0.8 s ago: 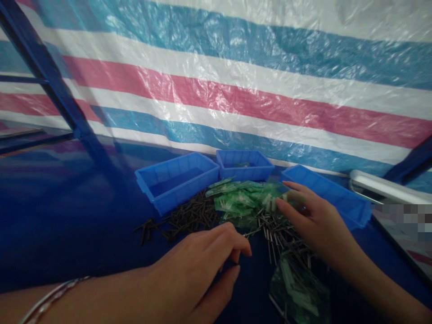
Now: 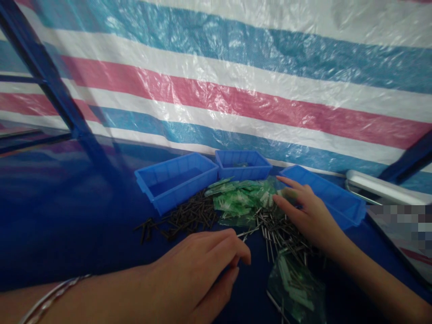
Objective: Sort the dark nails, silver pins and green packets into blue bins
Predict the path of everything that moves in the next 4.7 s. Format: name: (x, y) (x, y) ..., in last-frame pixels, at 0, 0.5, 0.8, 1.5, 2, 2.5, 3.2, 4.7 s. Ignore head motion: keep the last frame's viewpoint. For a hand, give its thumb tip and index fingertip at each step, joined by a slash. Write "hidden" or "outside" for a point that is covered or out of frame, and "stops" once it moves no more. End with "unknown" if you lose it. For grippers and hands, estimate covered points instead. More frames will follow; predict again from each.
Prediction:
small green plastic packet: (278, 195) (276, 195) (275, 196) (276, 195) (263, 187) (244, 175) (239, 179) (258, 171)
left hand: (232, 268)/(252, 277) (230, 267)/(248, 275) (228, 269)/(248, 277) (227, 264)/(248, 272) (223, 266)/(247, 272) (221, 263)/(243, 270) (224, 265)/(245, 274) (222, 237)/(230, 230)
right hand: (274, 196)/(281, 209) (273, 195)/(274, 205) (274, 194)/(274, 205) (276, 194)/(277, 201) (262, 186)/(264, 193) (248, 176)/(249, 185) (239, 176)/(246, 187) (255, 249)/(254, 242)

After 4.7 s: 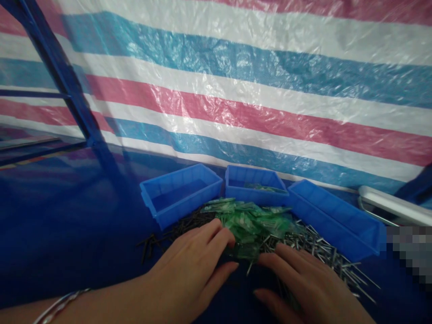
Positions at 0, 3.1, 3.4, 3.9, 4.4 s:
left hand: (226, 259)/(235, 252) (195, 198)/(201, 200) (190, 192)/(199, 191) (179, 183)/(188, 190) (194, 187)/(193, 186)
right hand: (263, 280)/(261, 268) (269, 269)/(260, 274) (274, 266)/(264, 273) (269, 274)/(262, 280) (268, 272)/(260, 276)

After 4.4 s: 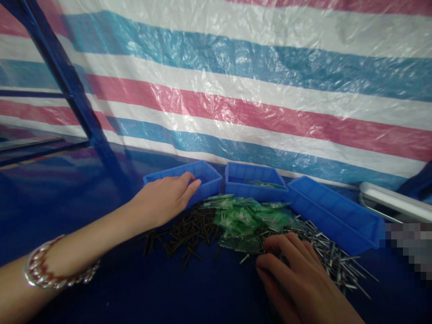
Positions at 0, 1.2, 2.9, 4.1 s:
left hand: (194, 183)/(193, 183) (194, 201)/(193, 199) (186, 192)/(182, 190) (189, 189)/(185, 190)

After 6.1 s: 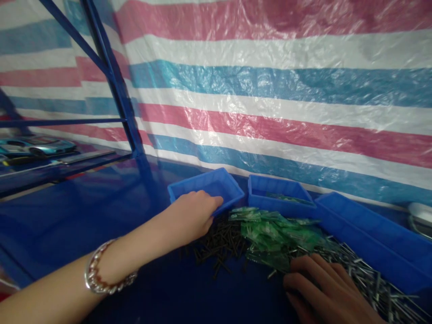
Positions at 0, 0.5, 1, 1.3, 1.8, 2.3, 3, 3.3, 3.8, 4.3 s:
left hand: (208, 216)/(215, 213) (209, 198)/(221, 190) (208, 210)/(209, 206) (209, 208)/(205, 206) (213, 193)/(209, 194) (302, 318)/outside (242, 235)/(249, 227) (233, 243)/(233, 238) (231, 244)/(234, 241) (235, 244)/(237, 244)

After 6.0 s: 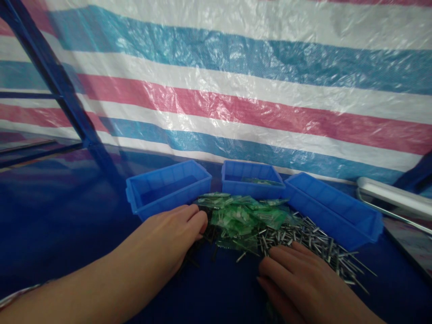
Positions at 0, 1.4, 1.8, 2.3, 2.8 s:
left hand: (192, 230)/(199, 237) (240, 279)/(239, 277) (196, 232)/(209, 234) (180, 229)/(196, 230) (186, 229)/(194, 227)
right hand: (266, 274)/(264, 287) (281, 272)/(270, 286) (288, 238)/(287, 259) (319, 214)/(323, 230) (333, 202)/(337, 214)

